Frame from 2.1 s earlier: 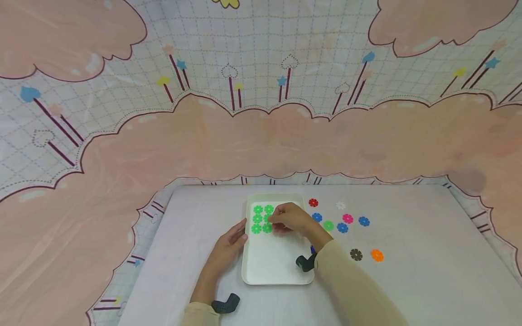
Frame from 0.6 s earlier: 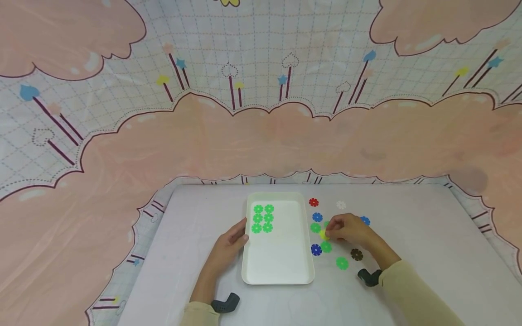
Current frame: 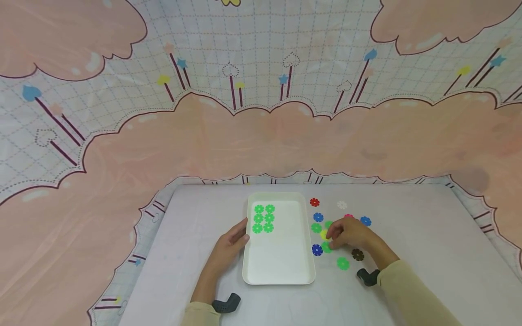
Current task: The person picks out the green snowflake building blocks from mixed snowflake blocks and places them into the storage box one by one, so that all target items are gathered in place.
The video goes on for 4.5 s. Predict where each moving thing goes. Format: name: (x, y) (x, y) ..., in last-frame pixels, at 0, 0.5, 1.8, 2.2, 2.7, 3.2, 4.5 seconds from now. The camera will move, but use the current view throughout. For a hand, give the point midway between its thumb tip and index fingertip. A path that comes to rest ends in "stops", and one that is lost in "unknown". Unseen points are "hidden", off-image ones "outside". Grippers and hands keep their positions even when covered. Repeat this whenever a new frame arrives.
green snowflake block: (327, 246) (328, 246) (326, 240) (316, 230) (293, 225) (271, 232) (258, 240)
right hand: (322, 242) (323, 245) (321, 235) (310, 226) (288, 224) (269, 231) (257, 237)

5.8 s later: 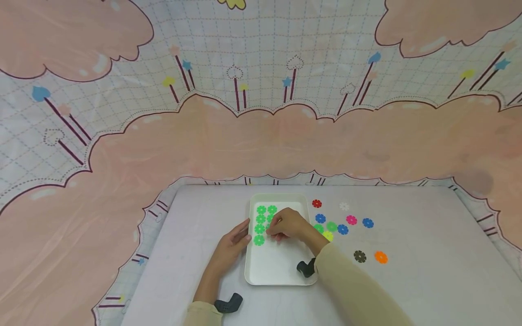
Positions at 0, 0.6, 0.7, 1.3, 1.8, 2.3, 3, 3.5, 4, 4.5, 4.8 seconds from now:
green snowflake block: (346, 264) (346, 264) (346, 264) (346, 264) (346, 264) (346, 265) (344, 264) (343, 262) (338, 256) (330, 244) (319, 239)
right hand: (264, 232) (288, 226) (293, 227) (316, 238) (326, 250) (333, 260) (336, 262) (337, 259) (333, 255) (322, 241) (312, 235)

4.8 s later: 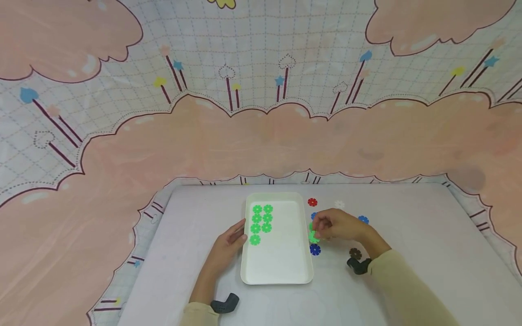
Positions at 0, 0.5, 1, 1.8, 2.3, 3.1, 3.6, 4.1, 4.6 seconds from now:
green snowflake block: (314, 237) (291, 228) (272, 230) (266, 239) stops
right hand: (308, 234) (287, 227) (270, 228) (264, 236) (264, 237) (264, 237) (265, 237) (267, 233) (279, 227)

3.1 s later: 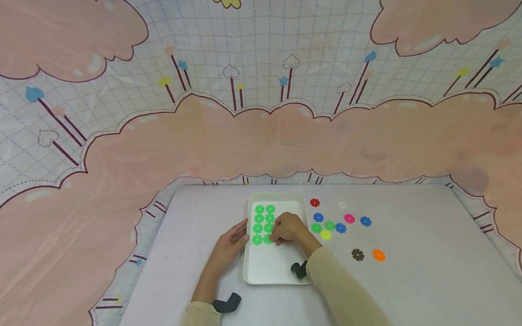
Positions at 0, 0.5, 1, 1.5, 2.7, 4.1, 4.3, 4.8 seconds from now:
right hand: (267, 237) (267, 237) (269, 233) (282, 227) (322, 222) (326, 226) stops

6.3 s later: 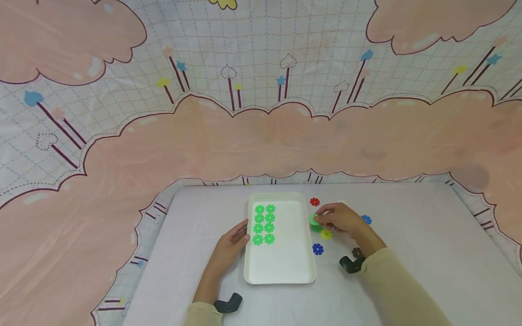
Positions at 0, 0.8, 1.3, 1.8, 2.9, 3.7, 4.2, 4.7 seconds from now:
green snowflake block: (314, 220) (293, 219) (278, 229) (264, 242) (257, 251) stops
right hand: (308, 217) (286, 218) (272, 228) (261, 239) (256, 247) (256, 247) (256, 246) (261, 239)

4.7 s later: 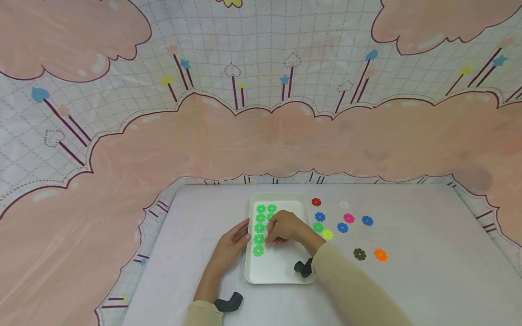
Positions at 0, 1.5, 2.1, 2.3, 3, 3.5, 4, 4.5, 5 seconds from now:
green snowflake block: (318, 227) (318, 227) (318, 226) (318, 226) (319, 227) (319, 228) (308, 222) (289, 227) (275, 235)
right hand: (263, 239) (309, 219) (311, 225) (311, 226) (314, 227) (315, 224) (302, 221) (283, 225) (272, 232)

